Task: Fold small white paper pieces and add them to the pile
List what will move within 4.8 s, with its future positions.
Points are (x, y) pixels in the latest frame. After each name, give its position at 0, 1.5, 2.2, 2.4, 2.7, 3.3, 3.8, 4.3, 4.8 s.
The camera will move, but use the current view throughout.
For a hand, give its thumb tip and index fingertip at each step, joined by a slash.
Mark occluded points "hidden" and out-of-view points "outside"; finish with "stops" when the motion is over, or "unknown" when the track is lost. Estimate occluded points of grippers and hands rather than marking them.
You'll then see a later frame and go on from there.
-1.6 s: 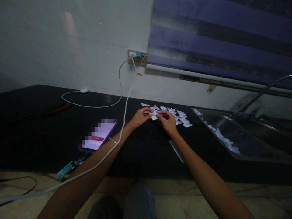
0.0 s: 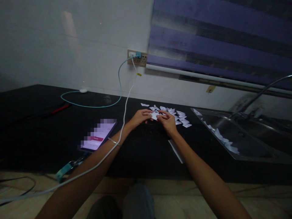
small folded white paper boat: (154, 116) (153, 116) (154, 116) (153, 116) (153, 116) (153, 114) (150, 115) (149, 119) (150, 121)
left hand: (153, 117)/(154, 114) (152, 114)/(153, 114) (155, 114)/(152, 124) (154, 115)/(151, 125) (153, 115)/(151, 124) (151, 107)/(155, 119) (149, 106)/(156, 118) (154, 110)/(152, 120) (154, 112)/(152, 120)
right hand: (156, 116)/(157, 113) (156, 116)/(156, 114) (156, 115)/(156, 114) (155, 116)/(155, 114) (154, 117)/(155, 115) (155, 113)/(156, 113) (151, 117)/(149, 117) (150, 119)/(151, 117) (151, 120)/(152, 118)

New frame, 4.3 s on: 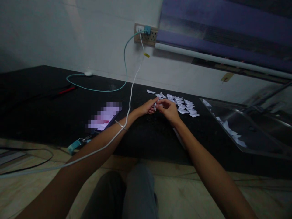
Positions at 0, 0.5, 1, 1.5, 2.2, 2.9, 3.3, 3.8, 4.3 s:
small folded white paper boat: (155, 106) (156, 108) (163, 106) (164, 104) (158, 105) (160, 105) (160, 105) (159, 100) (159, 101)
left hand: (160, 96)/(158, 107) (161, 98)/(158, 107) (164, 101)/(163, 109) (164, 98)/(161, 110) (164, 108)/(161, 114) (161, 104)/(158, 109) (161, 103)/(157, 108) (157, 94)/(156, 100) (159, 95)/(158, 102)
right hand: (156, 106)/(157, 104) (157, 107)/(158, 105) (158, 107)/(160, 105) (162, 103)/(161, 103) (161, 105)/(160, 103) (161, 103)/(161, 105) (161, 103)/(161, 103) (161, 101)/(162, 103) (158, 103)/(160, 105)

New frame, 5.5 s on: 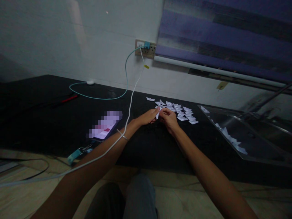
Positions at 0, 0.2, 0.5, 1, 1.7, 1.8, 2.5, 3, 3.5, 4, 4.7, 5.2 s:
left hand: (161, 107)/(161, 117) (161, 109)/(163, 115) (159, 112)/(159, 114) (161, 111)/(161, 115) (162, 110)/(162, 115) (161, 109)/(162, 115) (161, 110)/(161, 115) (161, 109)/(160, 114) (160, 111)/(158, 116) (161, 107)/(155, 119) (162, 110)/(155, 121) (159, 108)/(159, 115)

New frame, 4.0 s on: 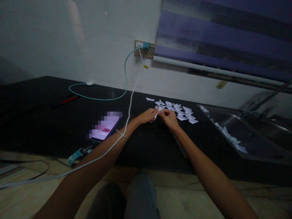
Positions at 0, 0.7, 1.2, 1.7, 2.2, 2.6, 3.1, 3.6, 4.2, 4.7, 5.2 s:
small folded white paper boat: (157, 113) (159, 113) (159, 112) (160, 111) (160, 100) (148, 101) stops
white rectangular paper sheet: (180, 146) (180, 146) (180, 146) (180, 146) (180, 146) (180, 146) (180, 146) (187, 149) (189, 152) (156, 111) (160, 110)
left hand: (161, 107)/(155, 119) (162, 110)/(154, 121) (159, 108)/(159, 115) (161, 111)/(159, 118) (162, 114)/(161, 119) (162, 116)/(162, 120) (162, 116)/(163, 120) (162, 116)/(163, 120) (164, 115)/(164, 120) (157, 99)/(158, 111) (157, 102)/(161, 110)
right hand: (159, 113)/(159, 116) (158, 110)/(160, 113) (161, 110)/(161, 109) (161, 113)/(163, 111) (161, 101)/(161, 101) (152, 102)/(149, 101) (158, 95)/(155, 94) (191, 174)/(187, 148) (199, 153)/(195, 152) (157, 107)/(158, 110) (162, 106)/(161, 108)

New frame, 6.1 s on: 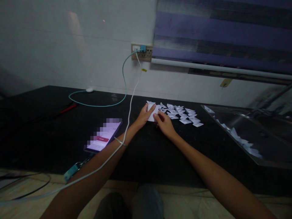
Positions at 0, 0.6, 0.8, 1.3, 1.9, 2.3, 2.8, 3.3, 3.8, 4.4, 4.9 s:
white rectangular paper sheet: (153, 112) (155, 112) (155, 113) (155, 113) (155, 113) (155, 113) (158, 111) (158, 111) (156, 108) (159, 107) (161, 106)
left hand: (157, 104)/(155, 107) (160, 109)/(158, 111) (160, 110)/(159, 111) (159, 109)/(157, 111) (159, 110)/(156, 111) (159, 110)/(156, 111) (160, 113)/(160, 114) (161, 115)/(161, 115) (159, 112)/(158, 113) (160, 113)/(157, 116) (159, 112)/(156, 117)
right hand: (154, 114)/(154, 118) (156, 113)/(156, 118) (155, 114)/(156, 119) (155, 114)/(157, 119) (155, 114)/(156, 121) (155, 114)/(156, 120) (158, 112)/(161, 120) (158, 112)/(160, 118) (157, 113)/(157, 120) (158, 112)/(158, 120) (160, 111)/(160, 118)

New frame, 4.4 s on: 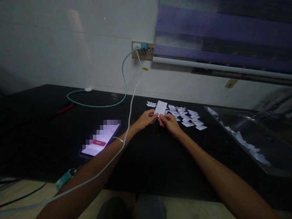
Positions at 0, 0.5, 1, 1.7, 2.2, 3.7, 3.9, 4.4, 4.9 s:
white rectangular paper sheet: (161, 109) (163, 108) (163, 108) (162, 108) (161, 107) (159, 109) (159, 109) (157, 111) (155, 113)
left hand: (161, 114)/(158, 118) (160, 114)/(157, 119) (160, 114)/(156, 118) (159, 113)/(157, 120) (159, 112)/(155, 117) (157, 108)/(155, 115) (157, 109)/(154, 114) (155, 107)/(154, 114) (154, 106)/(154, 112)
right hand: (159, 114)/(159, 122) (161, 113)/(161, 120) (161, 113)/(161, 120) (160, 113)/(160, 120) (160, 112)/(161, 121) (158, 113)/(160, 122) (157, 113)/(159, 123) (156, 115)/(158, 125) (154, 118)/(158, 128)

